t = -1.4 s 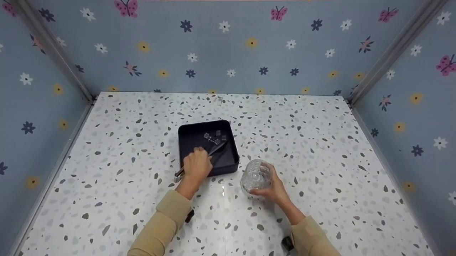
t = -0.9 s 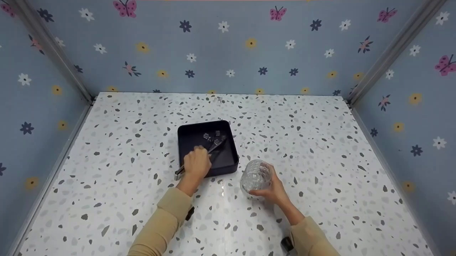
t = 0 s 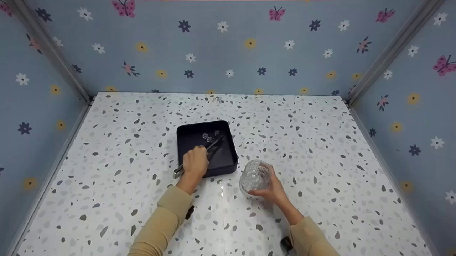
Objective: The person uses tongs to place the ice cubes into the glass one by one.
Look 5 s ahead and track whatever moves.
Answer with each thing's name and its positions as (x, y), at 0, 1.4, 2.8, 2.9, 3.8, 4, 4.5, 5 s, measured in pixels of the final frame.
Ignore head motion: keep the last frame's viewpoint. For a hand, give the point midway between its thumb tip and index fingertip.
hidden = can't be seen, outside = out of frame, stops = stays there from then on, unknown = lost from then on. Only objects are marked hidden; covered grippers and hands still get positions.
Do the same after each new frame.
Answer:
metal tongs: (202, 154) (200, 152) (216, 166) (217, 167) (230, 179) (231, 179) (229, 176) (221, 171)
clear ice cube: (216, 142) (216, 137) (240, 145) (243, 146) (258, 161) hidden hidden hidden
left hand: (198, 150) (199, 148) (215, 161) (216, 163) (230, 174) (231, 175) (228, 168) (220, 163)

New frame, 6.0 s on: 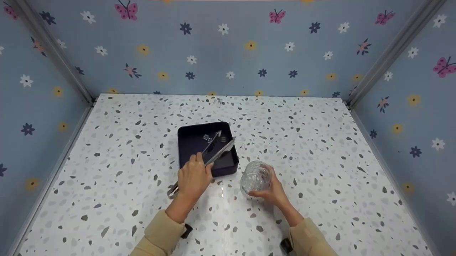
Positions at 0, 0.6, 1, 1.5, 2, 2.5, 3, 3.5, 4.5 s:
metal tongs: (204, 162) (196, 158) (196, 156) stops
left hand: (201, 155) (195, 151) stops

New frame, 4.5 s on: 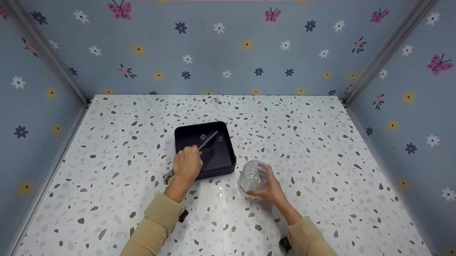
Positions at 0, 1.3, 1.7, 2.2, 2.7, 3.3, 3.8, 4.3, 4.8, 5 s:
metal tongs: (194, 153) (214, 166) (219, 171) (226, 175) (228, 174) (221, 170) (212, 165) (204, 161) (197, 158) (195, 157)
clear ice cube: (213, 135) (240, 145) (248, 149) (256, 154) hidden hidden hidden hidden hidden hidden
left hand: (193, 148) (214, 162) (220, 167) (226, 169) (228, 169) (221, 162) (211, 158) (203, 155) (196, 150) (194, 150)

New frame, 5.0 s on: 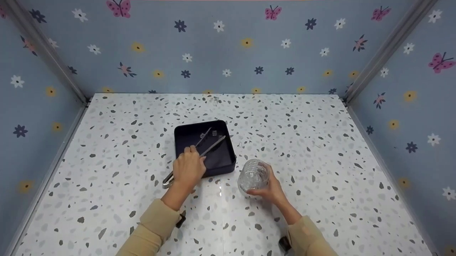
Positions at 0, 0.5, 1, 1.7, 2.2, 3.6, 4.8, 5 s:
clear ice cube: (202, 136) (202, 136) (202, 136) (202, 136) (202, 136) (203, 134) (217, 131) (221, 130)

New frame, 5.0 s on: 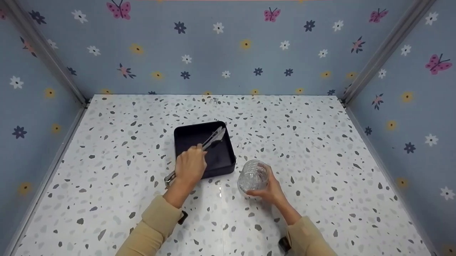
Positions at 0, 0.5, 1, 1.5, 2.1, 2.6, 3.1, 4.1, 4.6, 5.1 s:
metal tongs: (199, 151) (205, 157) (214, 162) (221, 167) (228, 173) (228, 170) (219, 164) (203, 156) (201, 153) (202, 152)
clear ice cube: (222, 131) (232, 134) (242, 138) (251, 143) (260, 152) hidden hidden hidden hidden hidden
left hand: (198, 147) (207, 150) (214, 157) (221, 160) (229, 165) (229, 162) (220, 157) (204, 148) (199, 146) (199, 146)

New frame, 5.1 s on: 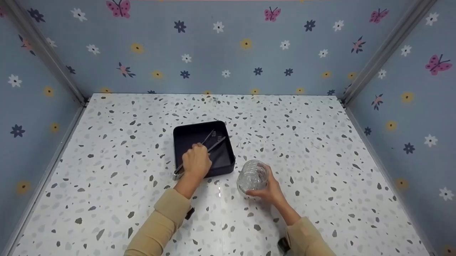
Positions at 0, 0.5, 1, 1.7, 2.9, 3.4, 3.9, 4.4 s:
metal tongs: (202, 152) (203, 153) (205, 152) (205, 151) (200, 151) (200, 149) (203, 155) (211, 163)
clear ice cube: (219, 138) (219, 138) (218, 138) (216, 138) (214, 134) (217, 132) (224, 135) (236, 142)
left hand: (199, 146) (201, 147) (205, 146) (205, 142) (199, 144) (197, 148) (202, 152) (211, 158)

